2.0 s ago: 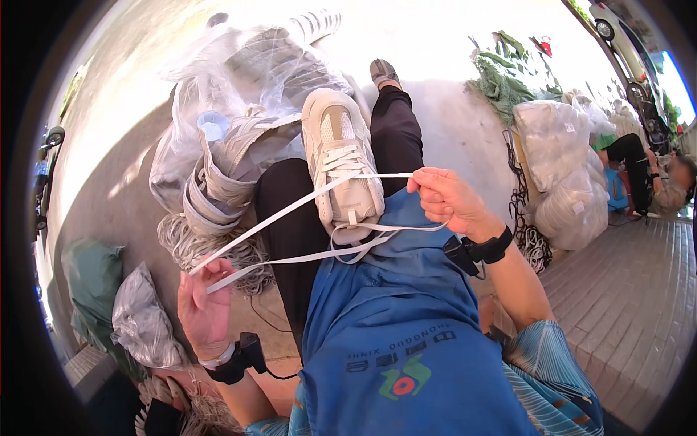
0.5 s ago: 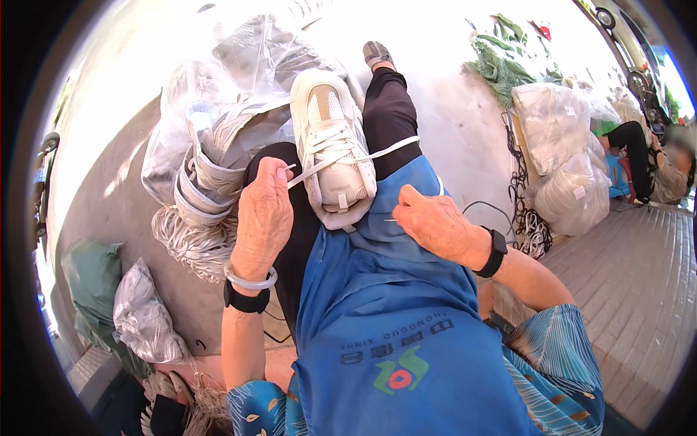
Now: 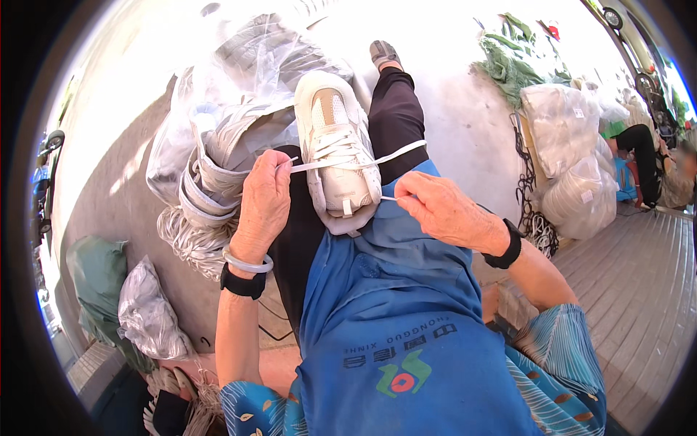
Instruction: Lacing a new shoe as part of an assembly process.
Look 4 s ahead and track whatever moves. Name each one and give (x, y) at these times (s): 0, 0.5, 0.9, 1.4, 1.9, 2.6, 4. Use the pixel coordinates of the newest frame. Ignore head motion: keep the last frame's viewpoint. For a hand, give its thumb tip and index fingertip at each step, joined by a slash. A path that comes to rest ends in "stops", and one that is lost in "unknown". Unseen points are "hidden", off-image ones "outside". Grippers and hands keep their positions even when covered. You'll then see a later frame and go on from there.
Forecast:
left hand: (286, 163)/(283, 163) (293, 162)/(288, 160) (288, 169)/(287, 163) (300, 166)/(305, 171) (299, 162)/(305, 163) (313, 171)/(304, 169) (327, 198)/(324, 190)
right hand: (403, 201)/(404, 198) (385, 135)/(389, 131) (389, 118)/(393, 118) (381, 152)/(382, 153) (370, 156)/(378, 160) (365, 181)/(376, 159) (373, 254)/(370, 248)

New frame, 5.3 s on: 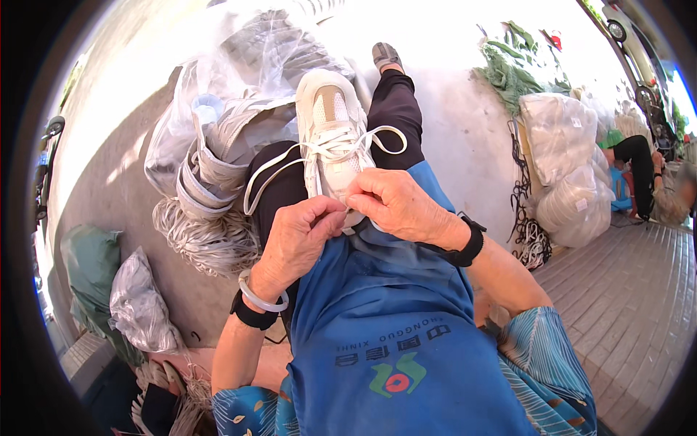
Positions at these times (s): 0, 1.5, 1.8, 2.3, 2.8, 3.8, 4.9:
left hand: (342, 217)/(342, 214) (323, 166)/(324, 165) (326, 169)/(326, 164) (325, 169)/(327, 165) (325, 167)/(326, 161) (358, 188)/(365, 173) (321, 163)/(318, 163)
right hand: (356, 194)/(358, 197) (357, 169)/(358, 164) (353, 163)/(355, 159) (356, 164)/(354, 160) (354, 166)/(354, 158) (387, 172)/(392, 169) (366, 155)/(362, 154)

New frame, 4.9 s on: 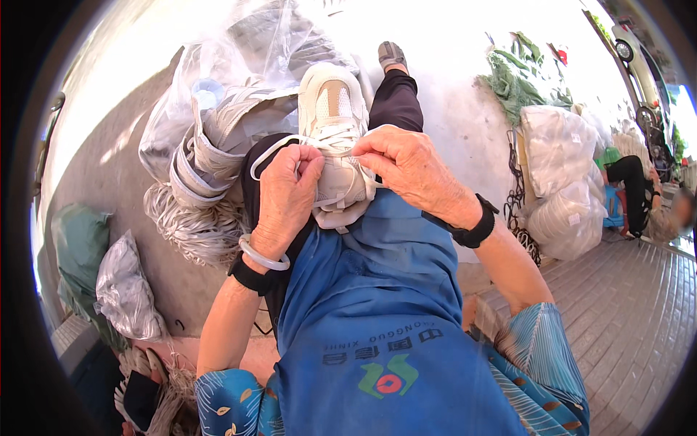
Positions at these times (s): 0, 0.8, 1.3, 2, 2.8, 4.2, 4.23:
left hand: (321, 158)/(317, 158) (327, 167)/(324, 163) (325, 164)/(321, 161) (323, 163)/(322, 158) (323, 161)/(321, 156) (91, 265)/(93, 260) (93, 267)/(95, 264)
right hand: (368, 154)/(363, 153) (358, 169)/(357, 163) (349, 170)/(346, 160) (343, 160)/(342, 153) (348, 170)/(347, 160) (481, 161)/(479, 175) (479, 159)/(479, 173)

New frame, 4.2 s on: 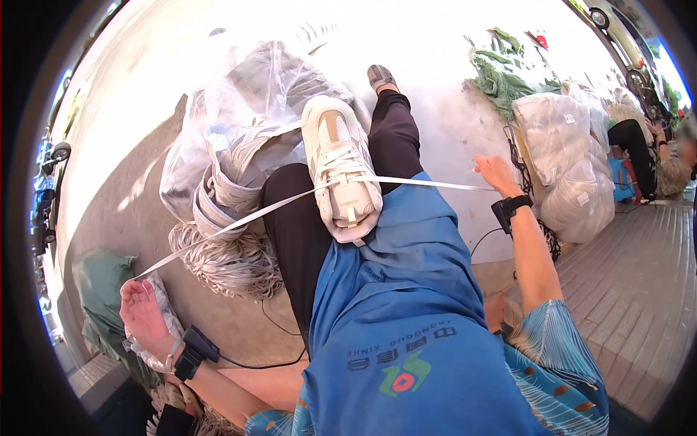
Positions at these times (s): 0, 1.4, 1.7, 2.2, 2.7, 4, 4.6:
flat white shoelace: (345, 177) (340, 175) (340, 168) (342, 174) (342, 178) (335, 162) (332, 165)
left hand: (125, 300)/(127, 296) (303, 184)/(296, 183) (322, 178)/(318, 173) (319, 168)/(318, 183) (310, 169)/(306, 180) (314, 164)/(309, 160) (322, 196)/(314, 190)
right hand: (477, 158)/(480, 172) (373, 183)/(374, 177) (362, 179)/(364, 173) (364, 170)/(370, 174) (376, 167)/(378, 167) (341, 192)/(339, 184) (340, 188)/(341, 181)

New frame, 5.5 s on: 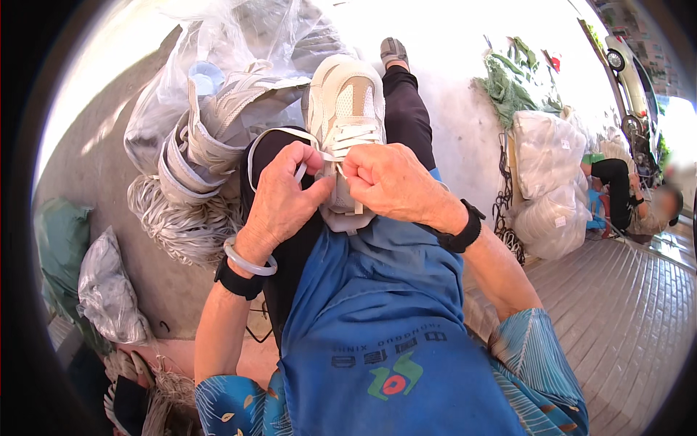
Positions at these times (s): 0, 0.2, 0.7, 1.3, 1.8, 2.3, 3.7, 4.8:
flat white shoelace: (344, 145) (349, 143) (355, 152) (356, 157) (359, 148) (354, 147) (353, 152) (361, 152)
left hand: (328, 185)/(316, 166) (327, 171)/(320, 164) (336, 185)/(335, 171) (338, 181)/(343, 175) (233, 166)/(232, 163) (334, 168)/(336, 154) (327, 171)/(319, 165) (356, 175)/(342, 180)
right hand: (357, 175)/(359, 177) (358, 177)/(359, 175) (389, 174)/(391, 166) (427, 197)/(432, 193) (372, 180)/(375, 176) (379, 174)/(379, 169) (383, 165)/(379, 160) (392, 166)/(388, 165)

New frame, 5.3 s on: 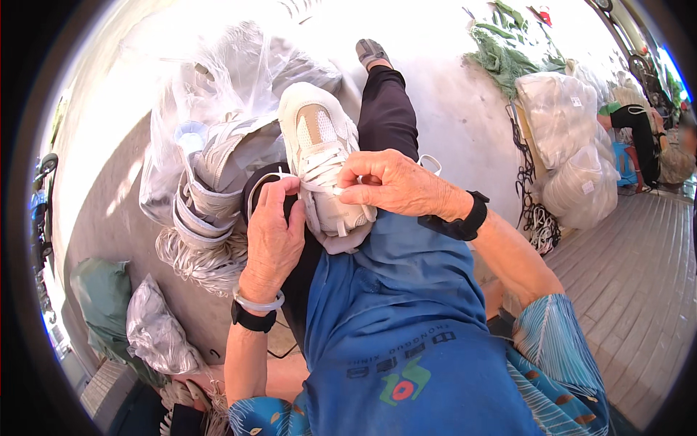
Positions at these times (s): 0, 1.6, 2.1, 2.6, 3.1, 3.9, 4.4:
left hand: (299, 198)/(296, 182) (296, 205)/(297, 190) (315, 197)/(311, 188) (319, 200)/(310, 190) (328, 201)/(328, 180) (335, 215)/(325, 209) (303, 197)/(302, 183)
right hand: (347, 198)/(348, 191) (399, 191)/(395, 185) (360, 190)/(363, 185) (361, 188)/(358, 182) (367, 193)/(364, 191) (362, 188)/(354, 180) (351, 188)/(353, 188)

